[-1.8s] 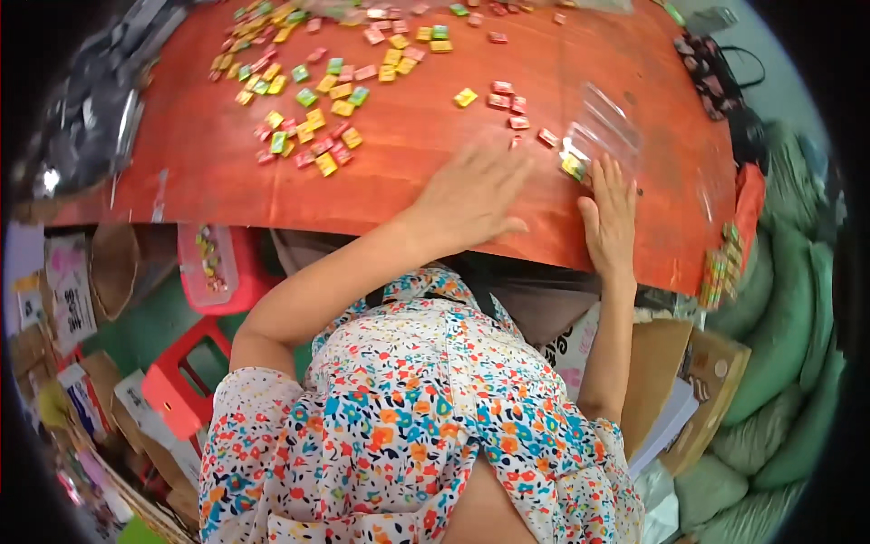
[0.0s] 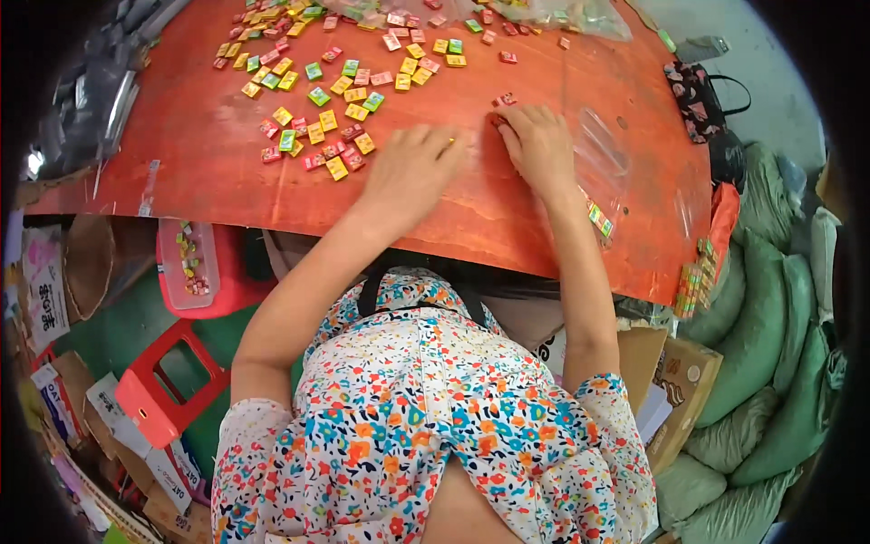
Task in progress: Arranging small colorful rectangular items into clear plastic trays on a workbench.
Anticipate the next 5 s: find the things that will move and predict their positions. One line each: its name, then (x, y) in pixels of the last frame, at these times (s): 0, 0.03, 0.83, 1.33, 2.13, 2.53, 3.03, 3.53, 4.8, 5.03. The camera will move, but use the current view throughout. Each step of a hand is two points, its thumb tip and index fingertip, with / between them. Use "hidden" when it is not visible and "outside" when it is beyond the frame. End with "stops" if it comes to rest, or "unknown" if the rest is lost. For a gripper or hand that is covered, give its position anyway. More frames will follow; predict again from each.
yellow candy box: (450, 140) (449, 147) (436, 146) (429, 145) (388, 165) (403, 169) stops
yellow candy box: hidden hidden hidden (446, 136) (436, 165) stops
pink candy box: hidden hidden hidden hidden (475, 127) (468, 141) (461, 157) (448, 165) stops
green candy box: hidden hidden hidden hidden hidden hidden hidden hidden (368, 94) (434, 104)
left hand: (412, 167)/(418, 137) (427, 166)/(436, 139) (359, 183)/(363, 156) (404, 149)/(405, 133) (386, 177)/(379, 161) (405, 175)/(399, 152) (408, 131)/(408, 113) (391, 181)/(377, 161) (348, 112)/(335, 101) (338, 111)/(334, 100)
right hand: (496, 118)/(493, 98) (496, 118)/(493, 97) (385, 91)/(380, 59) (473, 147)/(467, 122) (433, 170)/(425, 151) (444, 171)/(442, 148) (471, 162)/(470, 141) (446, 176)/(453, 150) (368, 100)/(371, 85) (414, 102)/(410, 83)

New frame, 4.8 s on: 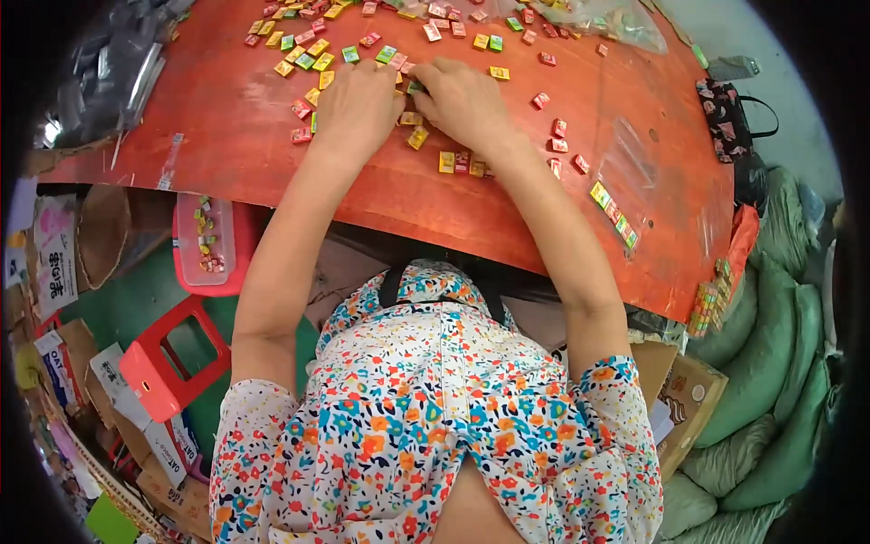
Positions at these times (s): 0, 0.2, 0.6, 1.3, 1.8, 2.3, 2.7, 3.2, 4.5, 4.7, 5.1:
green candy box: (415, 87) (481, 105) (497, 172) (488, 173) stops
green candy box: (322, 124) (322, 124) (322, 124) (322, 124) (322, 124) (322, 124) (318, 129) (395, 160) (409, 183) stops
left hand: (393, 102)/(381, 89) (383, 99)/(380, 88) (380, 103)/(389, 81) (525, 102)/(526, 94) (408, 204)/(401, 189) (294, 125)/(289, 108) (317, 138)/(312, 117) (388, 173)/(382, 153) (423, 200)/(413, 163) stops
right hand: (414, 92)/(418, 78) (461, 100)/(459, 81) (513, 176)/(510, 156) (531, 183)/(537, 158) (489, 164)/(494, 134) (382, 124)/(378, 106) (364, 164)/(344, 137) (468, 85)/(467, 56) (463, 183)/(463, 146) (454, 79)/(465, 60) (444, 55)/(443, 50)

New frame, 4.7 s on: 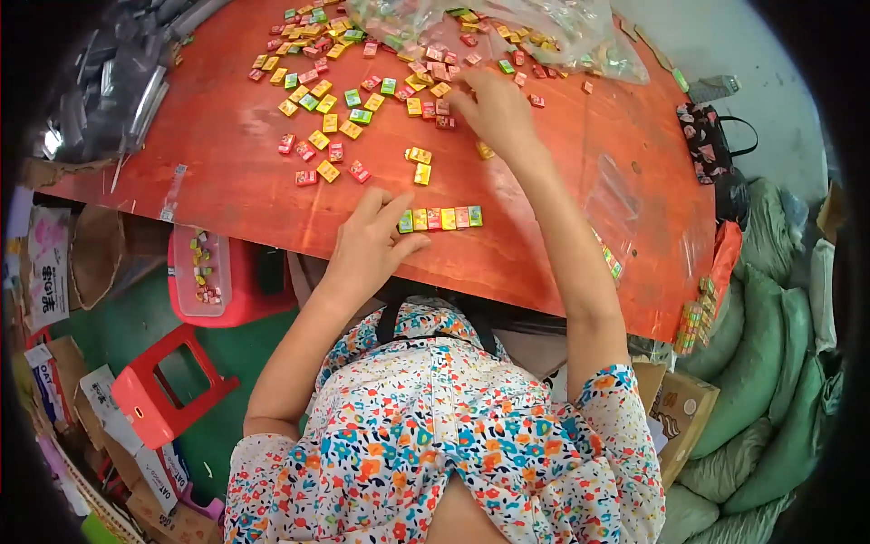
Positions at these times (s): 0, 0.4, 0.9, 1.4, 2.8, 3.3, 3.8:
pink candy box: (462, 218) (462, 218) (456, 210) (444, 216) hidden hidden hidden
green candy box: (476, 216) (476, 216) (470, 209) (455, 215) hidden hidden hidden
green candy box: (405, 220) (402, 220) (397, 215) (385, 229) hidden hidden hidden
red candy box: hidden (440, 111) (484, 202) hidden hidden hidden hidden
left hand: (422, 240)/(409, 196) (417, 237)/(405, 200) (417, 235)/(409, 192) (416, 231)/(414, 189) (581, 253)/(600, 194) (576, 263)/(593, 199) (485, 202)/(486, 155)
right hand: (448, 118)/(458, 98) (438, 93)/(437, 87) (497, 190)/(491, 183) (477, 221)/(472, 187) (601, 239)/(615, 213) (581, 246)/(599, 212) (547, 210)/(558, 197)

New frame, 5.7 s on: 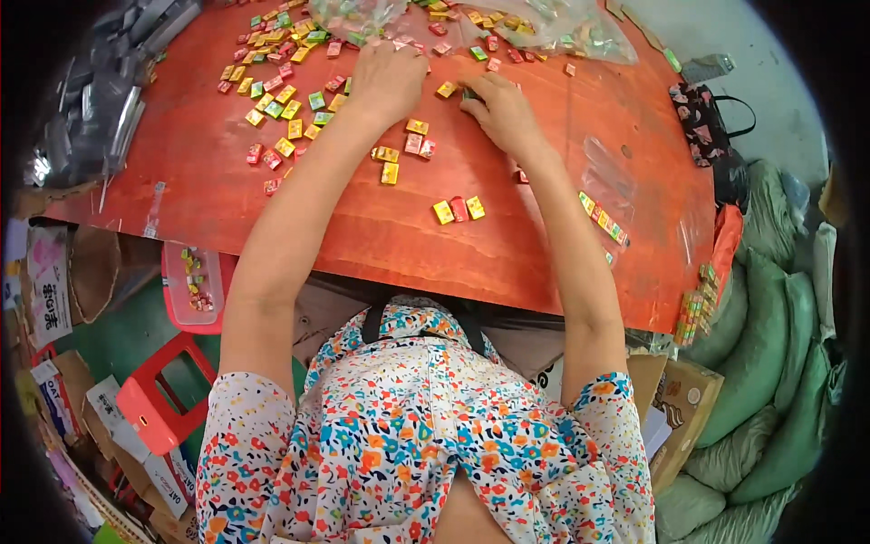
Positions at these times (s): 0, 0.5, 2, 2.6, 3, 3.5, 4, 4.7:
red candy box: (459, 209) (459, 209) (459, 209) (459, 209) (459, 209) (459, 208) (462, 205) (438, 208)
yellow candy box: (443, 212) (443, 212) (443, 212) (443, 212) (443, 212) (444, 210) (448, 206) (424, 207)
yellow candy box: (474, 207) (474, 207) (474, 207) (474, 207) (474, 207) (472, 208) (476, 205) (448, 208)
green candy box: (468, 94) (491, 214) (490, 214) (490, 214) (490, 214) (488, 213) (492, 212) (463, 213)
green candy box: hidden hidden (367, 93) (353, 78) (371, 142) (411, 221) (412, 206) (388, 214)
left hand: (413, 75)/(418, 65) (429, 205)/(419, 195) (381, 181)/(372, 165) (351, 78)/(353, 65) (359, 104)/(359, 92) (424, 233)/(418, 192) (410, 215)/(414, 190) (429, 215)/(432, 174)
right hand: (463, 98)/(459, 82) (493, 216)/(485, 189) (506, 212)/(500, 188) (505, 216)/(501, 194) (502, 215)/(497, 192) (487, 226)/(483, 188) (484, 219)/(485, 189) (477, 217)/(479, 185)

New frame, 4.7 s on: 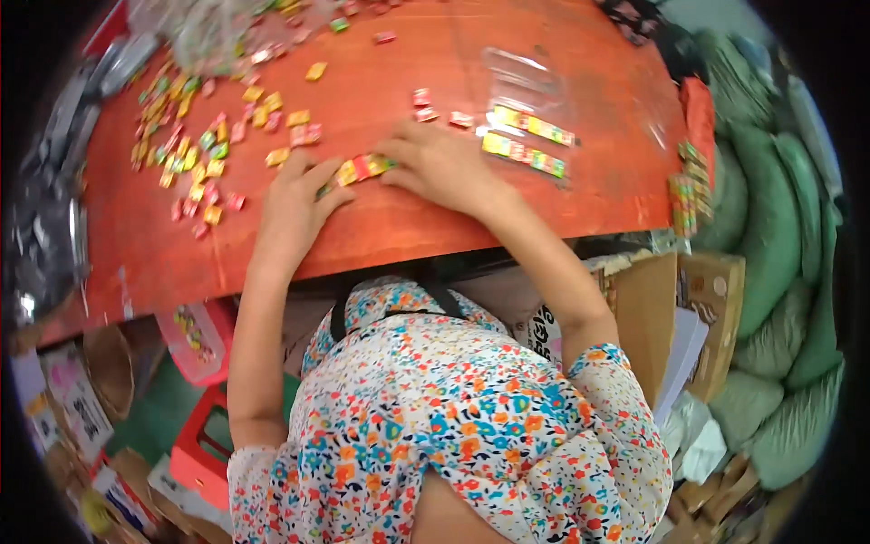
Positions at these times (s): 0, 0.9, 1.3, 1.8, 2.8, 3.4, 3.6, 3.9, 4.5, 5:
red candy box: (363, 167) (566, 99) hidden hidden hidden hidden hidden hidden hidden hidden
yellow candy box: (349, 171) (554, 96) hidden hidden hidden hidden hidden hidden hidden hidden
yellow candy box: (374, 165) (577, 105) hidden hidden hidden hidden hidden hidden hidden hidden
green candy box: (386, 163) (586, 109) hidden hidden hidden hidden hidden hidden hidden hidden
pink candy box: (340, 177) (546, 92) hidden hidden hidden hidden hidden hidden hidden hidden
green candy box: (324, 190) (522, 92) hidden hidden hidden hidden hidden hidden hidden hidden
yellow candy box: hidden hidden hidden (349, 52) (349, 52) (345, 53) (348, 68) (390, 136) (392, 151) (392, 151)
left hand: (366, 178)/(355, 137) (533, 110)/(531, 86) (543, 155)/(536, 87) (477, 142)/(454, 80) (387, 178)/(385, 136) (352, 140)/(354, 114) (310, 82)/(306, 73) (311, 86)/(306, 86) (321, 88)/(317, 84) (373, 205)/(367, 158)
right hand: (418, 164)/(410, 132) (572, 121)/(572, 105) (549, 132)/(554, 93) (547, 106)/(548, 77) (480, 110)/(474, 99) (367, 57)/(367, 40) (358, 64)/(360, 50) (409, 129)/(399, 114) (408, 141)/(396, 116) outside

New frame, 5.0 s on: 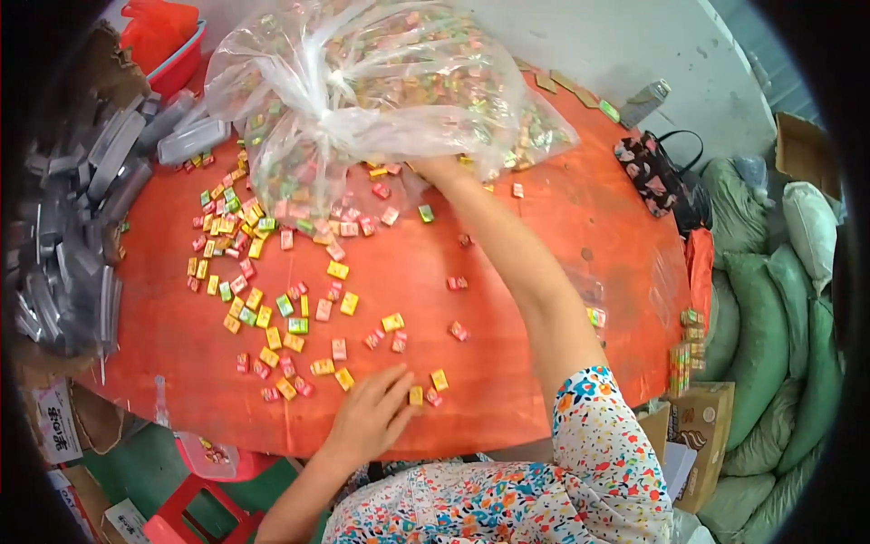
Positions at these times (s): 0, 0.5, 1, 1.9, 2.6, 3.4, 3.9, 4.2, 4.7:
red candy box: (434, 397) (434, 397) (434, 397) (434, 397) (434, 397) (422, 382) (420, 370) stops
yellow candy box: (416, 396) (410, 370) stops
green candy box: hidden hidden hidden hidden hidden (392, 286) (392, 286) (395, 319) (401, 371)
green candy box: hidden hidden hidden hidden hidden (418, 284) (418, 284) (430, 310) (450, 351)
handful of candy boxes: hidden hidden (433, 155) (336, 379) stops
clear plastic bag of candy: (374, 95) (381, 100) (399, 102) (425, 172) hidden hidden hidden hidden hidden
left hand: (408, 395)/(407, 357) (411, 406)/(407, 381) (409, 387)/(407, 363) (407, 373)/(409, 352) (382, 298)/(367, 290) (427, 372)/(413, 335) (418, 354)/(404, 331) (394, 266)/(386, 257) (401, 379)/(389, 362)
right hand: (382, 148)/(384, 131) (399, 32)/(406, 20) (443, 90)/(451, 73) (351, 228)/(337, 182) (411, 273)/(415, 261) (435, 362)/(422, 338) (438, 328)/(434, 304) (413, 267)/(411, 250) (449, 356)/(451, 332)

